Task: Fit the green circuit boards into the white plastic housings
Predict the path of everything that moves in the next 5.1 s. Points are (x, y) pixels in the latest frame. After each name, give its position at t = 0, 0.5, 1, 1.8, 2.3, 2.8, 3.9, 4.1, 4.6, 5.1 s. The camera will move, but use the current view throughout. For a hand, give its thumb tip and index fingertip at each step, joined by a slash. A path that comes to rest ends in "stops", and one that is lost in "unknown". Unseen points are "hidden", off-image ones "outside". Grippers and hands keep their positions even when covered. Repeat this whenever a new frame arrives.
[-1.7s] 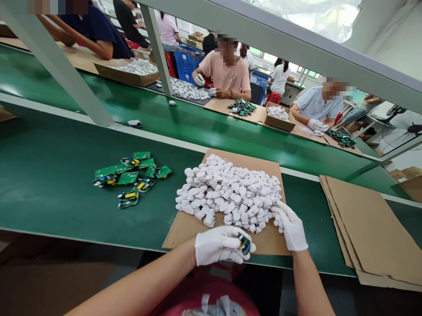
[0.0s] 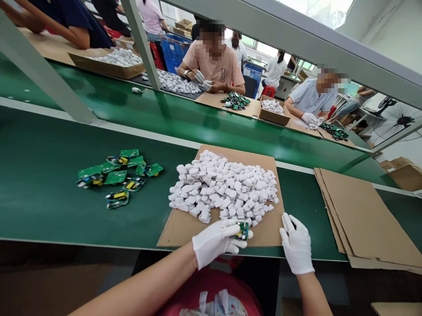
green circuit board: (242, 231) (245, 229) (244, 230) (246, 230) (252, 231) (245, 230) (241, 239) (242, 240) (242, 238) (244, 235)
white plastic housing: hidden (254, 238) (253, 242) (255, 244) (256, 242) (249, 243) (241, 255) (240, 257) (240, 256) (245, 250)
left hand: (243, 228)/(248, 229) (249, 232)/(253, 226) (252, 238)/(255, 234) (257, 235)/(256, 236) (252, 231)/(260, 233) (251, 231)/(251, 237) (243, 237)/(251, 236) (242, 240)/(253, 237) (246, 240)/(253, 233) (251, 245)/(255, 240)
right hand: (284, 228)/(284, 215) (263, 243)/(262, 234) (256, 240)/(251, 232) (256, 239)/(249, 232) (249, 234)/(251, 221) (251, 241)/(249, 226) (248, 235)/(246, 217) (246, 239)/(245, 220) (246, 236)/(245, 216) (250, 235)/(236, 230)

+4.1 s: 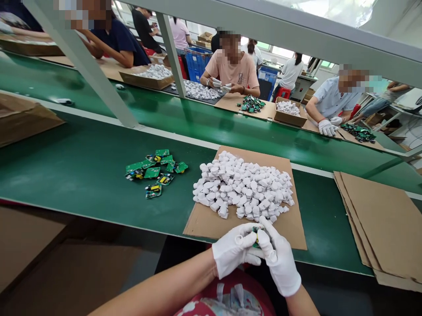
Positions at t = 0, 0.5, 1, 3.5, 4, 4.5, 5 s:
white plastic housing: (259, 248) (259, 247) (263, 242) (204, 127) (178, 128) stops
left hand: (258, 235)/(268, 235) (262, 236)/(268, 231) (267, 240)/(270, 238) (213, 133)/(211, 131) (191, 151)/(193, 149) (185, 167)/(188, 164) (180, 159)/(185, 156)
right hand: (261, 237)/(261, 218) (262, 233)/(261, 215) (265, 232)/(252, 227) unknown

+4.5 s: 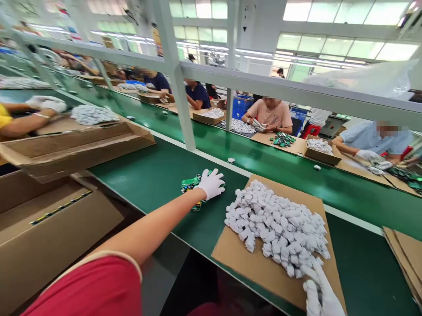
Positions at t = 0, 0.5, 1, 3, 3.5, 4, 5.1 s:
green circuit board: hidden (222, 189) (216, 297) hidden hidden hidden hidden
left hand: (222, 189)/(224, 186) (225, 183)/(227, 180) (239, 220)/(241, 208) (144, 229)/(133, 213) outside (120, 278)/(136, 269) outside/(91, 296)
right hand: (308, 275)/(310, 258) (334, 282)/(334, 267) (316, 263)/(316, 257) unknown

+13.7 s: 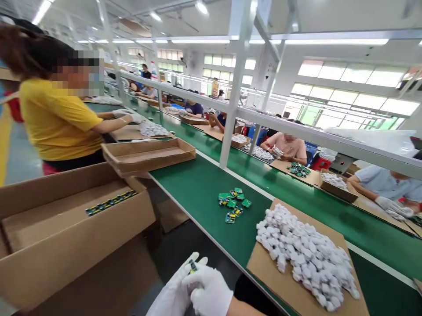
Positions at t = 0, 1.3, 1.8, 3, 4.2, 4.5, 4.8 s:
green circuit board: (193, 266) (272, 281) (306, 295) (309, 269) (311, 274) stops
white plastic housing: hidden hidden hidden (331, 300) (321, 287) (323, 289) (323, 282)
left hand: (197, 265)/(198, 249) (277, 272)/(277, 264) (311, 296)/(310, 280) (320, 285)/(317, 270) (323, 283)/(323, 278) (328, 284)/(325, 289) (327, 281)/(324, 284)
right hand: (191, 296)/(175, 289) outside/(323, 307) (331, 314)/(326, 310) (330, 296)/(327, 292) (322, 290)/(319, 276) (318, 290)/(315, 283) (320, 291)/(330, 271)

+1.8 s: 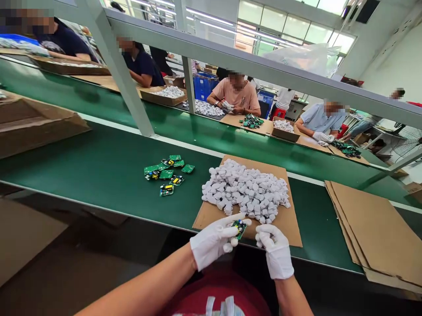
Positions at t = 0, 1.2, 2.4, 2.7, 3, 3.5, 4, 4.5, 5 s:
green circuit board: (239, 229) (245, 208) (248, 210) (248, 210) (249, 209) (254, 211) (253, 215) (252, 211) (253, 220)
white plastic housing: hidden (264, 222) (255, 216) (256, 218) (256, 212) (259, 217) (255, 221) (253, 218) (254, 228)
left hand: (241, 229)/(245, 216) (252, 217)/(254, 205) (254, 214)/(259, 208) (257, 214)/(259, 216) (257, 211)/(258, 213) (257, 212)/(259, 219) (258, 224)/(262, 211) (256, 216)/(260, 214) (252, 216)/(258, 218)
right hand: (261, 232)/(260, 229) (262, 219)/(262, 217) (256, 218)/(254, 209) (252, 220)/(250, 216) (253, 220)/(263, 202) (252, 218)/(254, 205) (252, 215)/(248, 211) (253, 214)/(249, 205) (256, 215)/(252, 204)

